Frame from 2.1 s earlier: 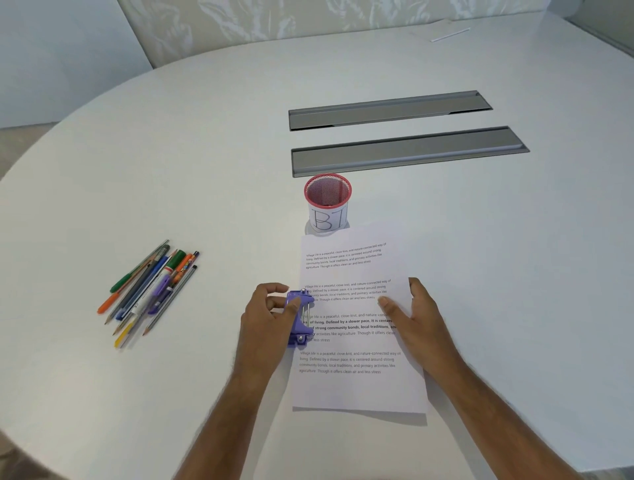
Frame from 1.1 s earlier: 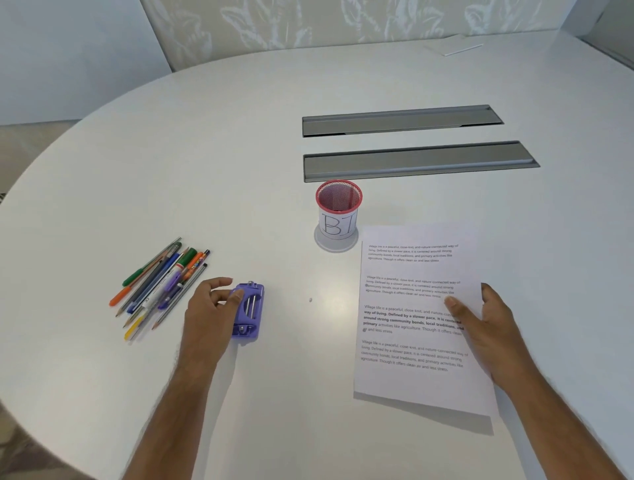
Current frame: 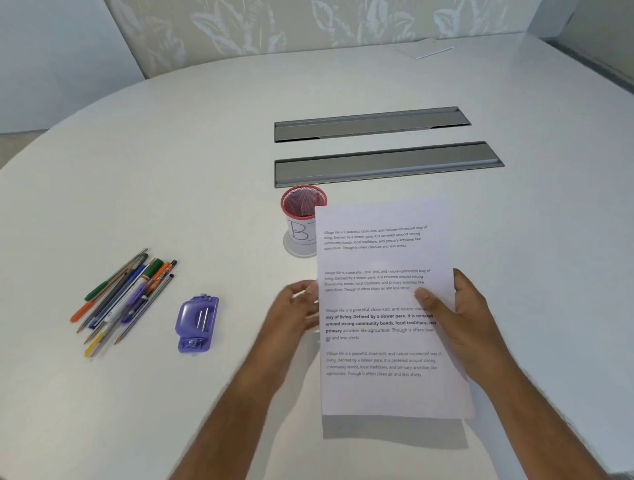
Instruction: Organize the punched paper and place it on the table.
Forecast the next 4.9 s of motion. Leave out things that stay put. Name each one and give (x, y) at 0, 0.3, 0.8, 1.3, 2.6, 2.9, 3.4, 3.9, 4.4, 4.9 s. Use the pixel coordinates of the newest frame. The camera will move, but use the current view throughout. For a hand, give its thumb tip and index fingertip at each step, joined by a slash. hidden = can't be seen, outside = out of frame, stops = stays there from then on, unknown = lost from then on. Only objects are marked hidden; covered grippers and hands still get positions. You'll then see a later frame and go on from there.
printed white paper: (388, 307) (398, 301) (452, 227) (436, 250) (404, 234) (428, 253) (431, 267) (425, 275) (420, 279) (410, 267)
left hand: (318, 282)/(325, 280) (360, 278)/(373, 276) (404, 229)/(410, 224) (405, 259)/(397, 242) (376, 263)/(352, 229) (347, 270)/(346, 257) (360, 271)/(366, 273) (361, 286)/(365, 278) (356, 290)/(359, 276) (340, 279)/(327, 260)
right hand: (419, 288)/(420, 270) (437, 287)/(438, 269) (499, 242)/(496, 221) (463, 268)/(462, 254) (495, 268)/(495, 242) (511, 265)/(515, 247) (512, 262)/(516, 255) (483, 284)/(485, 273) (467, 293)/(471, 282) (484, 287)/(499, 262)

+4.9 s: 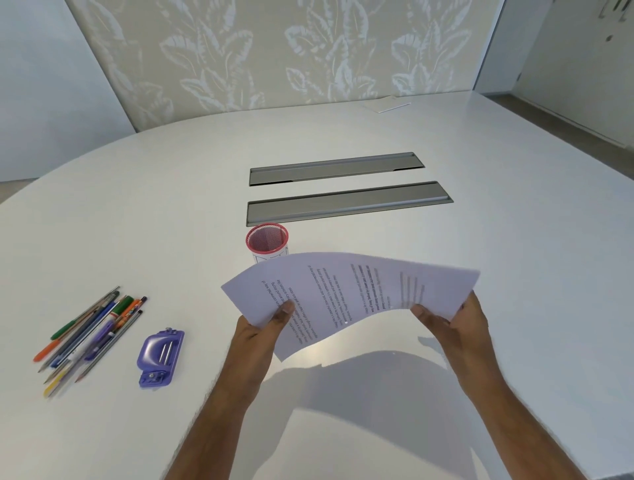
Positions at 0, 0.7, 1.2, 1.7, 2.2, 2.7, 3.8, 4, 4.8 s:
printed white paper: (352, 292) (364, 264) (364, 289) (362, 283) (366, 285) (344, 265) (352, 279) (351, 280) (359, 267)
left hand: (286, 304)/(278, 288) (299, 304)/(295, 285) (318, 288)/(328, 280) (331, 284)/(338, 275) (335, 291)/(339, 281) (317, 281)/(313, 262) (259, 271)/(278, 266) (254, 274)/(282, 272) (297, 282)/(299, 272)
right hand: (415, 307)/(432, 285) (407, 278)/(411, 256) (408, 273)/(412, 255) (395, 272)/(400, 257) (381, 295)/(387, 283) (389, 304)/(395, 297) (426, 287)/(429, 274) (427, 285)/(432, 280) (429, 273)/(433, 271)

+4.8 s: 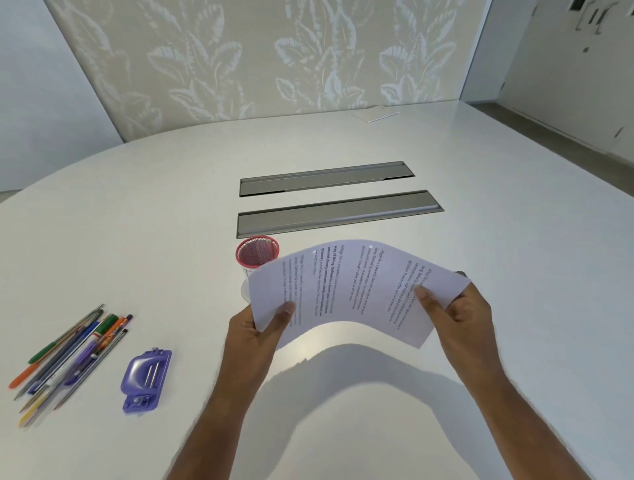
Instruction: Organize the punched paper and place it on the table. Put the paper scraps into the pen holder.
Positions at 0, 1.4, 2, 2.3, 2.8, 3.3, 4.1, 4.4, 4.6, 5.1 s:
printed white paper: (352, 285) (342, 286) (373, 311) (391, 322) (402, 337) (393, 342) stops
left hand: (288, 301)/(290, 290) (304, 325)/(300, 310) (314, 347)/(322, 342) (350, 371)/(357, 364) (370, 382)/(374, 371) (344, 367)/(341, 370) (242, 366)/(206, 339) (244, 377)/(202, 341) stops
right hand: (423, 289)/(427, 286) (424, 286)/(423, 279) (425, 260)/(425, 251) (420, 261)/(420, 255) (419, 279)/(419, 272) (418, 292)/(427, 273) (288, 348)/(288, 340) (251, 354)/(250, 350) (235, 355)/(234, 354) (231, 356)/(233, 358)

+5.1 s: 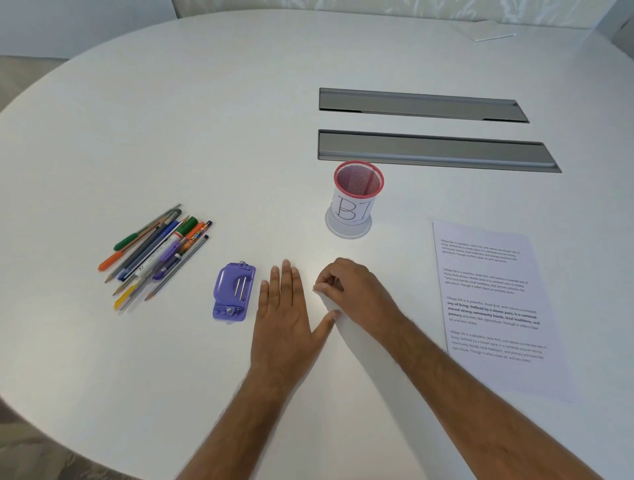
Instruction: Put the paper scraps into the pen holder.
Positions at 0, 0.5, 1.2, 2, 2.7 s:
tiny paper scrap: (314, 289) (339, 278) hidden hidden hidden
left hand: (332, 308)/(291, 268) (331, 308)/(292, 267) (341, 194)/(342, 192) (342, 160)/(346, 159) (342, 182)/(347, 178)
right hand: (316, 285)/(318, 287) (343, 276)/(346, 278) (380, 183)/(389, 184) (371, 166)/(365, 164) (383, 168)/(368, 155)

